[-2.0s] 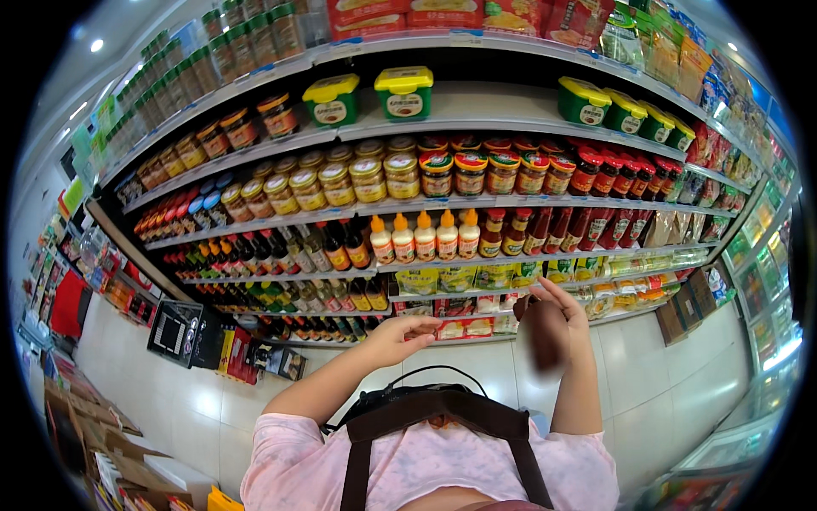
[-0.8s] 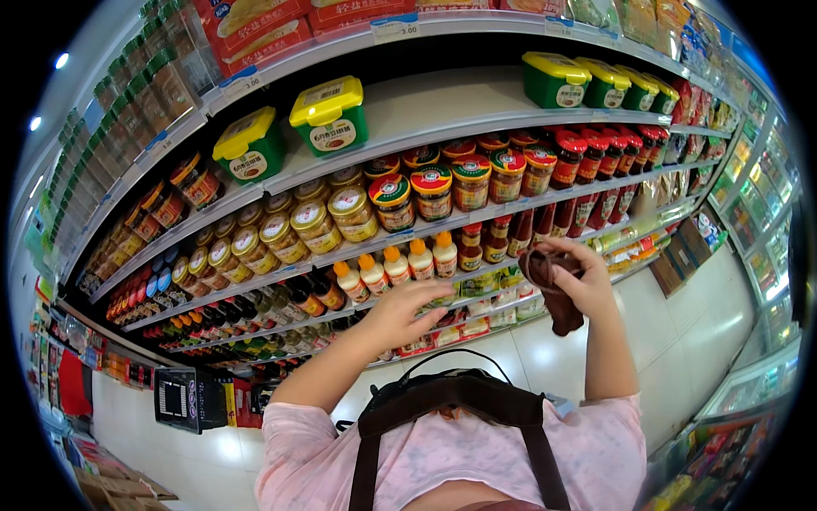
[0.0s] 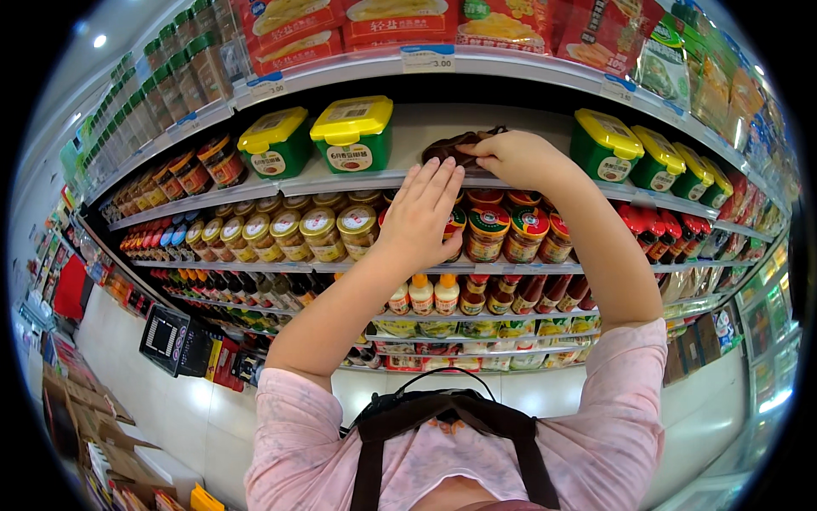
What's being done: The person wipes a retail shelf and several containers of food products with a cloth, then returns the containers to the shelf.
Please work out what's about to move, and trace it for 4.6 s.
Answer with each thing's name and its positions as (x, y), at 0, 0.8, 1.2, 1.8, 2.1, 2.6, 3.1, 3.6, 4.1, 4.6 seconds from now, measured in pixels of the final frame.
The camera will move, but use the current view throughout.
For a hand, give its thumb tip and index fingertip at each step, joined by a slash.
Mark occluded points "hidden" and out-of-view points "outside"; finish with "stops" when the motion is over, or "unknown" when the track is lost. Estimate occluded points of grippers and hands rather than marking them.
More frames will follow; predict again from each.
brown cloth: (453, 148) (490, 125) (494, 146) (417, 134) (445, 122) (502, 132) (502, 145) (629, 201) (617, 203) (623, 213)
left hand: (455, 229)/(461, 170) (455, 219)/(461, 170) (455, 219)/(462, 170) (454, 219)/(461, 171) (453, 216)/(460, 170) (453, 215)/(461, 171) (449, 214)/(456, 170) (518, 191)/(517, 149) (599, 166)/(575, 129) (593, 165)/(558, 111)
right hand: (482, 163)/(464, 151) (508, 133)/(496, 122) (518, 158)/(505, 141) (440, 136)/(420, 128) (465, 124)/(453, 114) (519, 147)/(522, 136) (535, 157)/(524, 130) (646, 202)/(648, 166) (634, 188)/(625, 152) (642, 204)/(629, 154)

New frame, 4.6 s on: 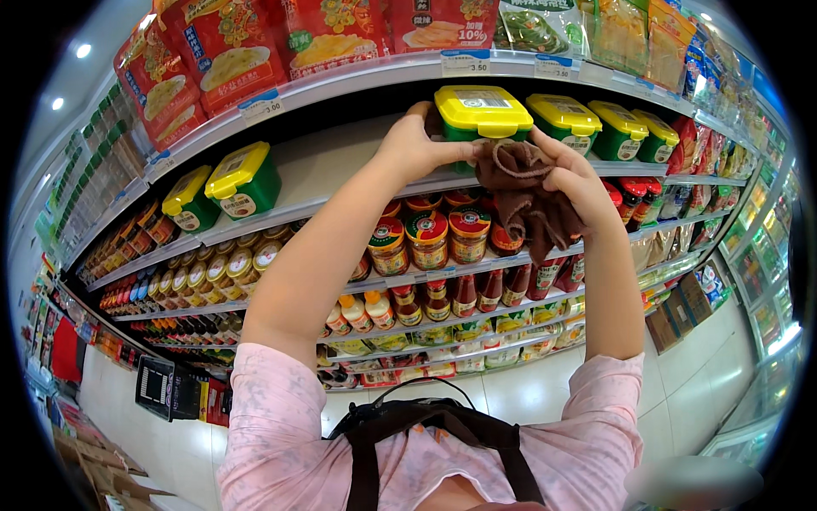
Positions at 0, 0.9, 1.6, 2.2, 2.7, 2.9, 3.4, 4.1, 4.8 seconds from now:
brown cloth: (526, 194) (449, 360) (399, 387) (323, 395) (375, 389) (348, 396) (341, 374) (385, 392) (359, 423)
green tub with yellow lid: (483, 123) (381, 296) (334, 363) (344, 420) (320, 399) (325, 406) (336, 415) (313, 388) (312, 382)
left hand: (475, 152)/(438, 106) (382, 321)/(363, 267) (328, 373)/(342, 342) (347, 434)/(359, 374) (316, 417)/(332, 368) (327, 426)/(337, 372) (337, 439)/(344, 379) (307, 403)/(325, 363) (303, 379)/(323, 359)
right hand: (544, 180)/(524, 129) (478, 349)/(436, 292) (423, 377)/(384, 330) (333, 402)/(317, 381) (373, 388)/(369, 369) (371, 410)/(350, 393) (351, 385)/(342, 370) (387, 391)/(379, 372) (371, 424)/(355, 367)

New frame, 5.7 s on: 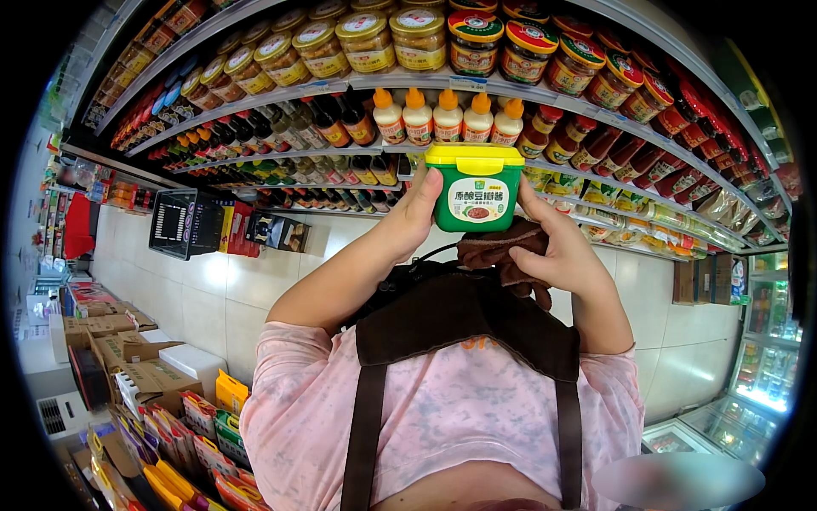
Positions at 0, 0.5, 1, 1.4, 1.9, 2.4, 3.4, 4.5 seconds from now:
brown cloth: (508, 254) (512, 249) (566, 190) (606, 80) (584, 39) (580, 45) (676, 192) (621, 236)
green tub with yellow lid: (474, 187) (482, 178) (549, 71) outside outside outside outside outside
left hand: (433, 166)/(457, 158) (439, 157)/(465, 149) (542, 121)/(513, 45) outside outside outside (651, 61)/(657, 27) (657, 59)/(656, 24)
right hand: (516, 253)/(521, 170) (522, 248)/(529, 162) (583, 190)/(598, 92) (630, 56)/outside (594, 4)/outside (589, 16)/outside (688, 192)/(698, 163) (626, 243)/(640, 208)

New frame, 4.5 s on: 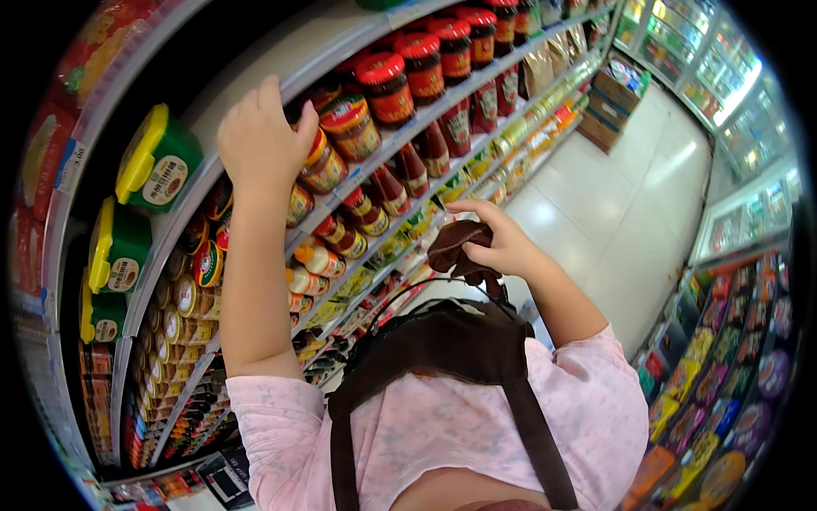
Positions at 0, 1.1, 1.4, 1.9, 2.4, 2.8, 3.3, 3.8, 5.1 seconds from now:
brown cloth: (460, 249) (445, 31) (443, 22) (474, 67) (477, 132) (476, 187) (477, 208) (483, 222) (414, 193)
green tub with yellow lid: (380, 3) outside outside outside (389, 62) (384, 116) (390, 180) (408, 211) (449, 230)
left hand: (306, 104)/(273, 79) (389, 16)/outside (390, 8)/outside (413, 59)/(329, 6) (407, 140)/(320, 92) (405, 182)/(318, 146) (418, 231)/(329, 193) (436, 240)/(370, 215) (461, 260)/(406, 215)
right hand: (470, 247)/(451, 208) (434, 2)/outside outside (478, 39)/outside (489, 112)/(431, 46) (489, 171)/(431, 102) (483, 191)/(421, 148) (486, 205)/(433, 176) (428, 188)/(399, 183)

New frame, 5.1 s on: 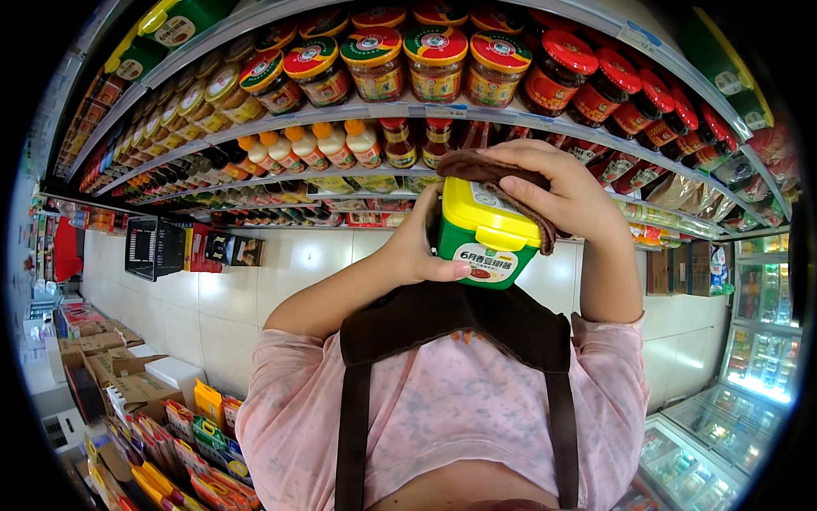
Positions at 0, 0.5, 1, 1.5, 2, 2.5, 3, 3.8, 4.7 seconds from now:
brown cloth: (492, 176) (550, 202) (516, 200) (553, 206) (532, 248) (503, 248) (508, 244) (547, 167) (494, 29)
green tub with yellow lid: (486, 235) (478, 212) (494, 240) (481, 211) (468, 189) (470, 173) (482, 159) (533, 18) outside
left hand: (470, 269)/(466, 182) (458, 250)/(451, 173) (476, 279)/(469, 184) (458, 249)/(455, 169) (449, 223)/(439, 157) (443, 183)/(442, 139) (435, 155)/(446, 123) (470, 28)/outside outside
right hand: (507, 186)/(488, 155) (567, 215)/(555, 180) (532, 211)/(510, 183) (564, 210)/(553, 176) (534, 251)/(522, 177) (509, 253)/(520, 158) (518, 249)/(529, 149) (570, 169)/(594, 35) outside

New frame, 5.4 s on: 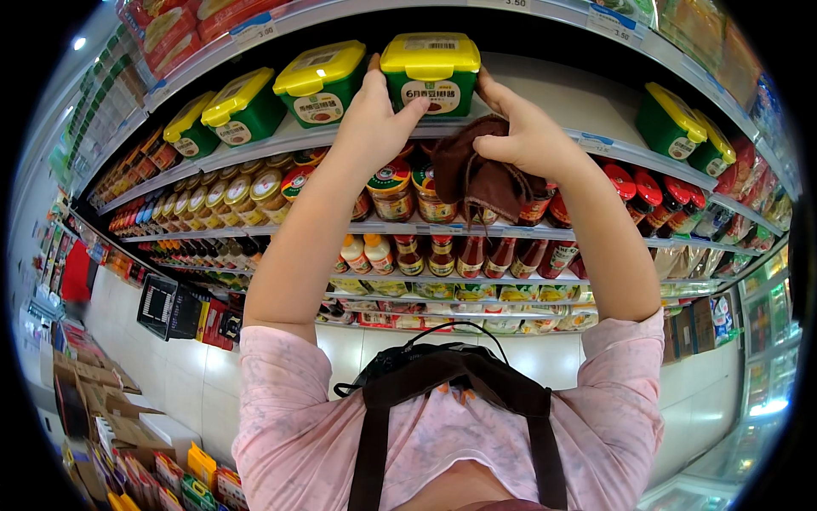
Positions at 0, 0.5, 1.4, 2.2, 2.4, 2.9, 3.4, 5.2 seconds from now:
brown cloth: (476, 169) (540, 144) (505, 86) (584, 112) (541, 95) (570, 92) (597, 101) (659, 192)
left hand: (424, 99)/(382, 62) (462, 205)/(480, 160) (524, 188)/(536, 131) (525, 189)/(533, 137) (526, 189)/(533, 138) (526, 187)/(531, 142) (525, 186)/(532, 143) (661, 154)/(640, 106)
right hand: (483, 139)/(474, 71) (567, 117)/(552, 83) (521, 85)/(506, 61) (604, 115)/(612, 117) (548, 104)/(569, 102) (577, 96)/(589, 87) (619, 110)/(626, 89) (687, 173)/(673, 132)

